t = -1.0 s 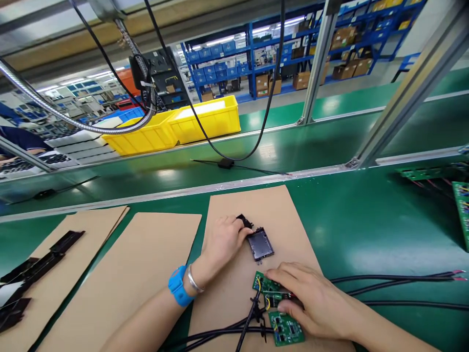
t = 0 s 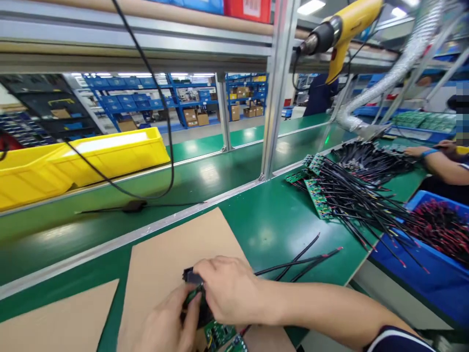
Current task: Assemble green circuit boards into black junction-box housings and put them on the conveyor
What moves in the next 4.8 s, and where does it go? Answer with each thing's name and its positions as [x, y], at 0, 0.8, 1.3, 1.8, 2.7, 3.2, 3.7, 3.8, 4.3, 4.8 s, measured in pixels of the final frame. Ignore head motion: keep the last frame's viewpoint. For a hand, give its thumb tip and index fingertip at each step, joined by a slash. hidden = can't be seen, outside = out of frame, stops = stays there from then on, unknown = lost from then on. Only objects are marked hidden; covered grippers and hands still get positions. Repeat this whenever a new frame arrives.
black junction-box housing: [201, 309] [170, 327] [170, 321] [175, 319] [180, 320] [177, 308] [184, 306] [175, 305] stops
green circuit board with cables: [194, 298] [186, 316] [183, 318] [185, 318] [185, 319] [177, 308] [185, 306] [183, 306] [181, 303] [176, 302]
left hand: [199, 293]/[202, 290] [183, 339]/[187, 299] [186, 338]/[191, 304] [183, 328]/outside [167, 336]/[181, 328] [183, 345]/[194, 331] [194, 341]/[205, 326] [194, 339]/[204, 328] [191, 346]/[206, 326] [191, 351]/[211, 307]
right hand: [206, 288]/[197, 277] [206, 298]/[205, 303] [207, 308]/[204, 313] [207, 306]/[206, 314] [185, 327]/[192, 309] [205, 286]/[207, 284] [221, 287]/[225, 295] [220, 290]/[220, 302] [217, 292]/[222, 305] [221, 287]/[218, 299]

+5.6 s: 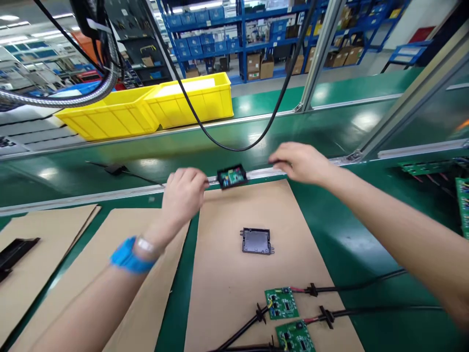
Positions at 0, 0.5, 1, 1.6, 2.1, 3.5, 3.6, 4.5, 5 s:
black junction-box housing: [232, 177] [191, 155] stops
black junction-box housing: [256, 241] [257, 242] [265, 264] [258, 266] [257, 269] [267, 264] stops
green circuit board with cables: [232, 177] [191, 155] stops
green circuit board with cables: [281, 303] [282, 303] [265, 267] [256, 263] [255, 267] [266, 263] stops
left hand: [206, 185]/[207, 186] [257, 262]/[261, 227] [261, 274]/[260, 284] [253, 283]/[253, 255] [255, 295]/[254, 254] [252, 282]/[264, 271] [256, 289]/[276, 273] [258, 286]/[275, 271] [256, 285]/[276, 261]
right hand: [277, 164]/[270, 165] [303, 302]/[303, 291] [285, 264]/[272, 260] [264, 260]/[261, 260] [264, 264]/[262, 268] [289, 268]/[273, 252] [300, 266]/[287, 251] [297, 265]/[289, 270] [287, 263]/[287, 270]

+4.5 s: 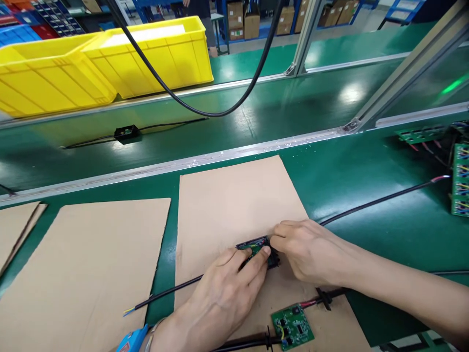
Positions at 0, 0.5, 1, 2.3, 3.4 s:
left hand: [250, 278]/[268, 259] [248, 277]/[269, 249] [246, 273]/[254, 228] [257, 278]/[262, 262] [228, 276]/[229, 265]
right hand: [291, 250]/[284, 256] [281, 250]/[281, 256] [285, 250]/[278, 245] [285, 243]/[275, 242] [322, 240]/[315, 238]

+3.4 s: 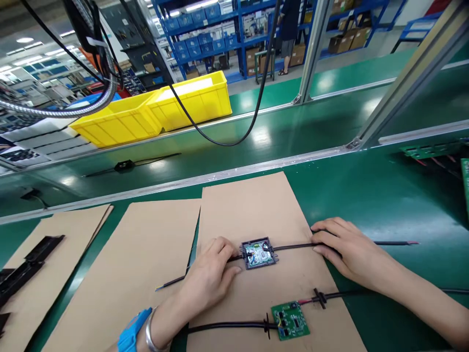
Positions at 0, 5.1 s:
black junction-box housing: [258, 253] [146, 172]
green circuit board with cables: [258, 253] [146, 172]
left hand: [236, 266]/[237, 258] [177, 241]/[194, 228]
right hand: [321, 245]/[315, 244] [287, 320]/[270, 299]

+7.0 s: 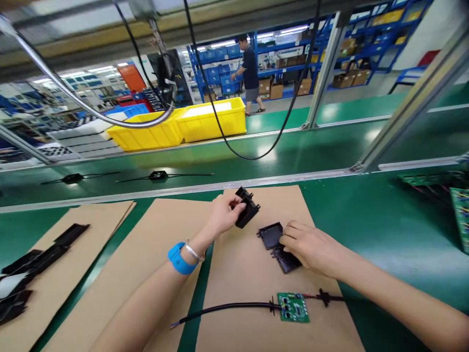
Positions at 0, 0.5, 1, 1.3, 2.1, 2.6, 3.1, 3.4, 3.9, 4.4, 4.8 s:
green circuit board with cables: [293, 307] [301, 298] [295, 269] [289, 268] [281, 274] [280, 277] [278, 280] [275, 280] [270, 282] [276, 277] [272, 277]
black junction-box housing: [287, 259] [299, 249] [299, 249] [290, 247] [276, 266] [274, 265] [275, 267] [278, 267] [271, 267] [279, 268] [279, 270]
black junction-box housing: [248, 213] [264, 211] stops
black junction-box housing: [242, 198] [260, 196] stops
left hand: [245, 206]/[242, 210] [295, 273]/[287, 262] [292, 262]/[289, 257] [288, 278]/[282, 259] [271, 285]/[276, 248] [269, 290]/[273, 249] [252, 286]/[264, 289] [253, 285]/[261, 293] [256, 283]/[257, 297] [265, 288]/[271, 284] [264, 290]/[274, 290]
right hand: [291, 246]/[289, 254] [315, 293]/[315, 303] [302, 260]/[297, 261] [300, 253]/[299, 260] [293, 261]/[286, 266] [287, 275]/[280, 276] [288, 275]/[290, 284] [283, 272]/[283, 279] [280, 279]/[283, 287] [288, 275]/[287, 283] [281, 271]/[283, 275]

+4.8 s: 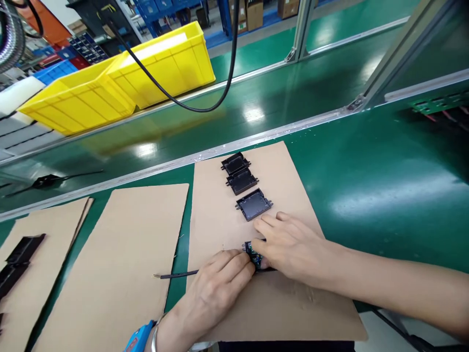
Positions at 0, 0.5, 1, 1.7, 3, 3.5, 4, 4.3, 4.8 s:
green circuit board with cables: [254, 254] [264, 255] [264, 250] [260, 247] [260, 255] [198, 103] [214, 95] stops
black junction-box housing: [255, 257] [263, 257] [266, 251] [261, 248] [260, 255] [198, 105] [214, 97] stops
left hand: [244, 273]/[256, 269] [246, 271]/[258, 269] [257, 268]/[275, 257] [257, 270]/[272, 254] [249, 269]/[249, 239] [197, 138]/[193, 123] [210, 151]/[210, 147] [306, 158]/[310, 145] unknown
right hand: [263, 247]/[265, 251] [273, 258]/[264, 249] [299, 243]/[304, 257] [293, 246]/[293, 254] [300, 239]/[291, 244] [322, 92]/[309, 90] unknown

